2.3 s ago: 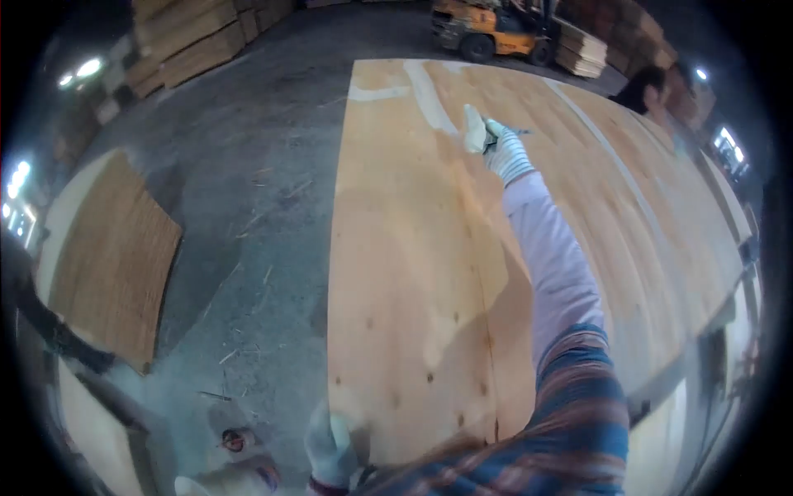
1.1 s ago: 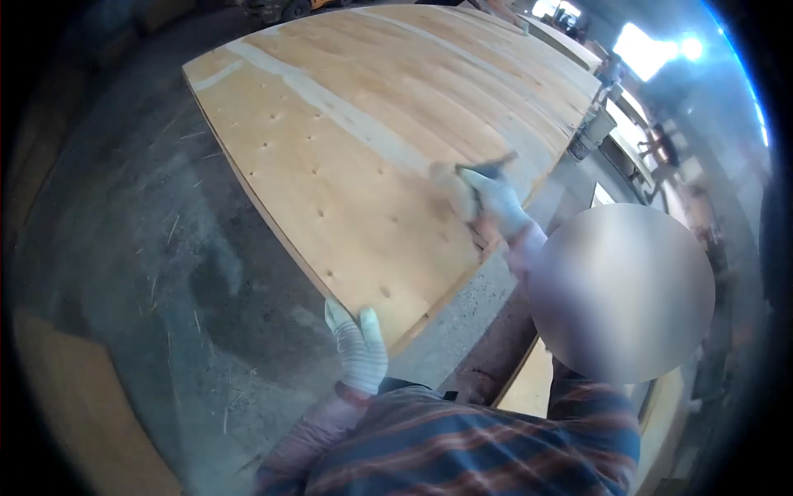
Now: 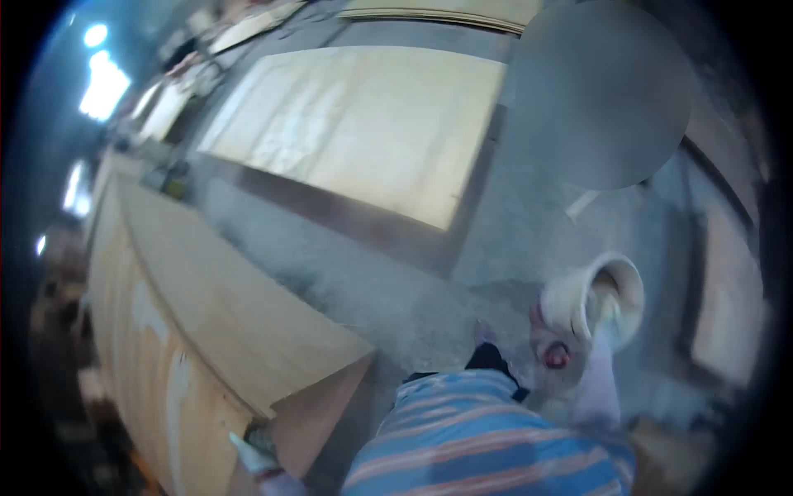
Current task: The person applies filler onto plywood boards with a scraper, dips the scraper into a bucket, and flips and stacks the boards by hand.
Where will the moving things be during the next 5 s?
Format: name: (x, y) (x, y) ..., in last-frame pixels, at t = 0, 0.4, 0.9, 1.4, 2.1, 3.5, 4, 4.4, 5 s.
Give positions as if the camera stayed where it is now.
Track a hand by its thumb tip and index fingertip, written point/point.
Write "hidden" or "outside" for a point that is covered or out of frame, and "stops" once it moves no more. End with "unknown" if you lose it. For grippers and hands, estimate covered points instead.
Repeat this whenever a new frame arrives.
plywood sheet: (143, 335) (143, 335) (110, 386) (120, 398) (116, 392) (103, 297) (183, 206) (379, 144) (422, 203)
left hand: (229, 432)/(250, 426) (212, 421)/(224, 427) (223, 423)/(234, 429) (208, 413)/(218, 410) (172, 422)/(172, 423) (112, 385)/(114, 381) (204, 207)/(179, 180) (354, 258)/(332, 246) (385, 268)/(392, 278)
right hand: (604, 299)/(607, 293) (471, 321)/(469, 317) (252, 366)/(239, 361) (213, 412)/(208, 415) (170, 365)/(175, 372) (271, 320)/(277, 319) (332, 292)/(323, 305) (378, 291)/(361, 294) (418, 287)/(421, 290)

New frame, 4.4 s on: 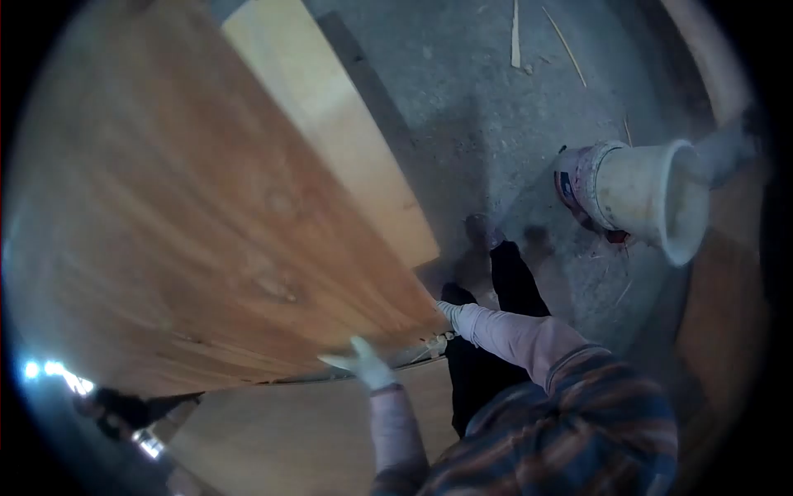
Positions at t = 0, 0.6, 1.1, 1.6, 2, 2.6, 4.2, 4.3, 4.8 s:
plywood sheet: (174, 223) (299, 177) (288, 178) (264, 201) stops
filler scraper: hidden hidden hidden (685, 232) (662, 219) (646, 209) (362, 156) (384, 199) (359, 246)
left hand: (354, 336)/(321, 354) (385, 264)/(402, 255) (388, 263)/(401, 260) (400, 346)/(406, 345) (532, 352)/(524, 351) (537, 366)/(525, 365) (372, 256)/(338, 240) (371, 255)/(337, 239) (311, 279)/(285, 260)
right hand: (415, 294)/(407, 319) (436, 234)/(440, 228) (427, 235)/(435, 223) (696, 230)/(688, 223) (669, 241)/(662, 225) (644, 215)/(639, 213) (363, 155)/(360, 150) (390, 203)/(383, 197) (364, 239)/(359, 230)

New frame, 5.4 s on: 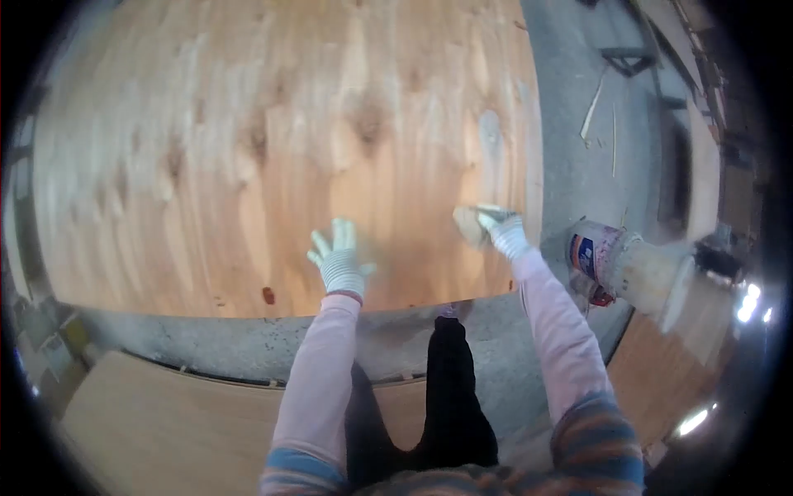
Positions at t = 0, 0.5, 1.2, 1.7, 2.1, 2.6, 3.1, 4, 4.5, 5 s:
filler scraper: (473, 222) (372, 124) (258, 68) (261, 248) (228, 313) (169, 157) (112, 213) (114, 274) (82, 260) (106, 292)
left hand: (364, 269)/(344, 221) (237, 254)/(211, 216) (186, 226)/(167, 190) (182, 221)/(165, 188) (147, 251)/(131, 218) (136, 266)/(119, 237) (111, 257)/(104, 228) (90, 233)/(79, 210) (80, 262)/(71, 236) (80, 260)/(71, 235)
right hand: (478, 209)/(473, 199) (379, 121)/(378, 110) (260, 55)/(264, 55) (270, 256)/(256, 243) (229, 311)/(233, 300) (170, 155)/(174, 145) (111, 214)/(113, 206) (115, 279)/(110, 273) (80, 260)/(82, 249) (106, 299)/(103, 291)

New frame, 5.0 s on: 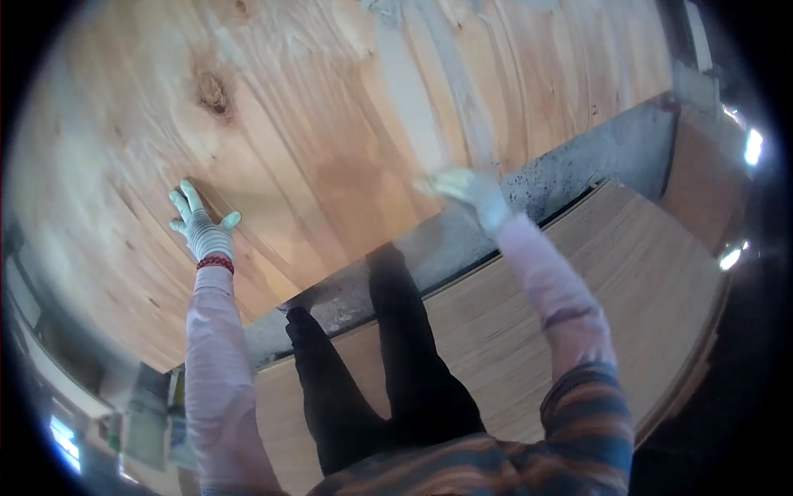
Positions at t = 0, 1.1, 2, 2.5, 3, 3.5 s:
filler scraper: (431, 185) (291, 302) (109, 227) (197, 366) (173, 359) outside
left hand: (234, 219)/(187, 181) (174, 295)/(136, 274) (119, 295)/(91, 273) (130, 331)/(104, 310) (133, 340)/(108, 321) (197, 438)/(195, 424)
right hand: (443, 194)/(431, 182) (298, 311)/(289, 300) (112, 232)/(109, 223) (199, 366)/(198, 355) (178, 364)/(173, 356) outside

